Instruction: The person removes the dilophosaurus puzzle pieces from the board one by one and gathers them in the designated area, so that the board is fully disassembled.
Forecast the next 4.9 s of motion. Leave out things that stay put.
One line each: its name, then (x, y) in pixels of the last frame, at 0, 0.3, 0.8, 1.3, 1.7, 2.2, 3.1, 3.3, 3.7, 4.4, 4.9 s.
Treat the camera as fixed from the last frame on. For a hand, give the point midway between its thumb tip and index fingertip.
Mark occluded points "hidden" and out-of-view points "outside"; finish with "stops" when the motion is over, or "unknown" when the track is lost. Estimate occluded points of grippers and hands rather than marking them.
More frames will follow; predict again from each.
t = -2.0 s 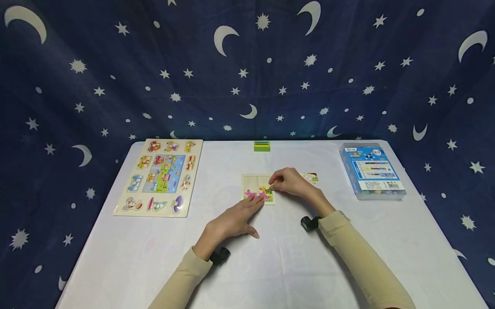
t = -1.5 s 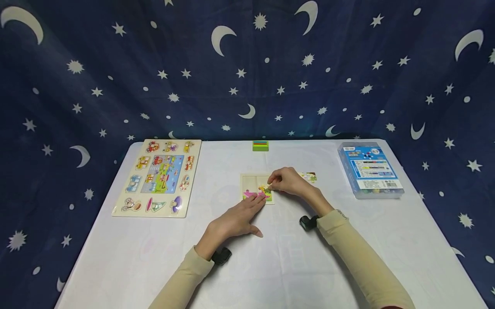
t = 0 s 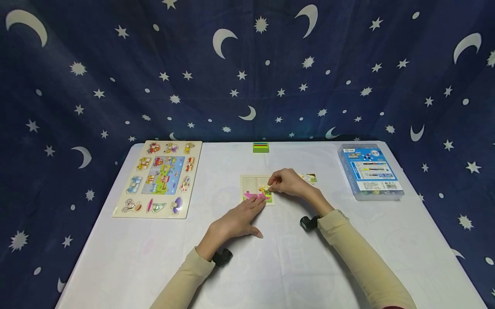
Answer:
yellow and white puzzle piece: (265, 190) (265, 190) (265, 189) (269, 187) (279, 184) (290, 183) (310, 186) (312, 187) (312, 189) hidden hidden
right hand: (271, 189) (271, 188) (270, 187) (274, 184) (284, 180) (295, 180) (318, 183) (318, 185) (317, 187) (306, 186) (288, 189)

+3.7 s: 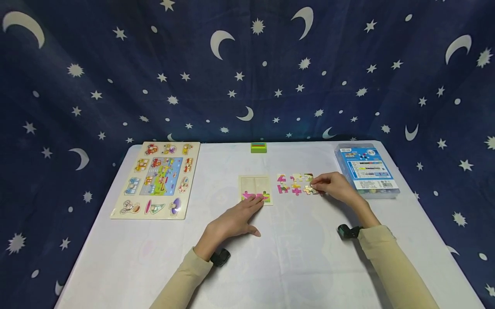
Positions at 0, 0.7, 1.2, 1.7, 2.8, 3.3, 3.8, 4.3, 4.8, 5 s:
green corner puzzle piece with pink: (266, 197) (266, 197) (266, 197) (266, 197) (266, 197) (266, 197) (266, 196) (277, 194) (291, 196) (296, 197)
right hand: (315, 186) (304, 186) (286, 189) (274, 190) (267, 194) (266, 194) (267, 192) (278, 190) (292, 190) (298, 192)

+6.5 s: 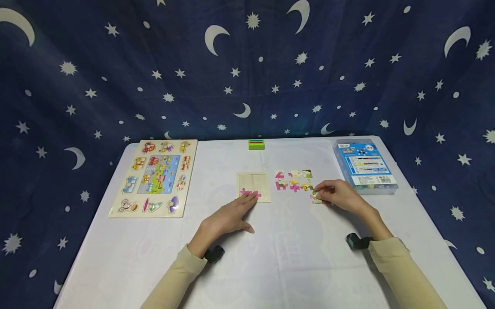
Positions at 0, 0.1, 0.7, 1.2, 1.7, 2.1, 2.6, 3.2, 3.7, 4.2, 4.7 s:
mostly pink puzzle piece: (255, 194) (255, 194) (255, 194) (255, 194) (255, 194) (255, 194) (253, 196) (252, 195) (252, 194) (261, 194) (272, 195)
right hand: (319, 195) (319, 195) (304, 192) (285, 191) (270, 190) (261, 192) (259, 194) (258, 194) (258, 193) (265, 191) (276, 192)

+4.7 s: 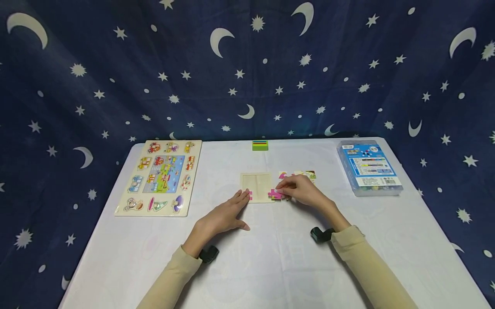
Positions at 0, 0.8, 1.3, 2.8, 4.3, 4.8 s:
mostly pink puzzle piece: (275, 195) (296, 196) (302, 198) hidden (304, 199) (304, 199)
right hand: (279, 192) (301, 193) (308, 194) (274, 191) (250, 191) (250, 190)

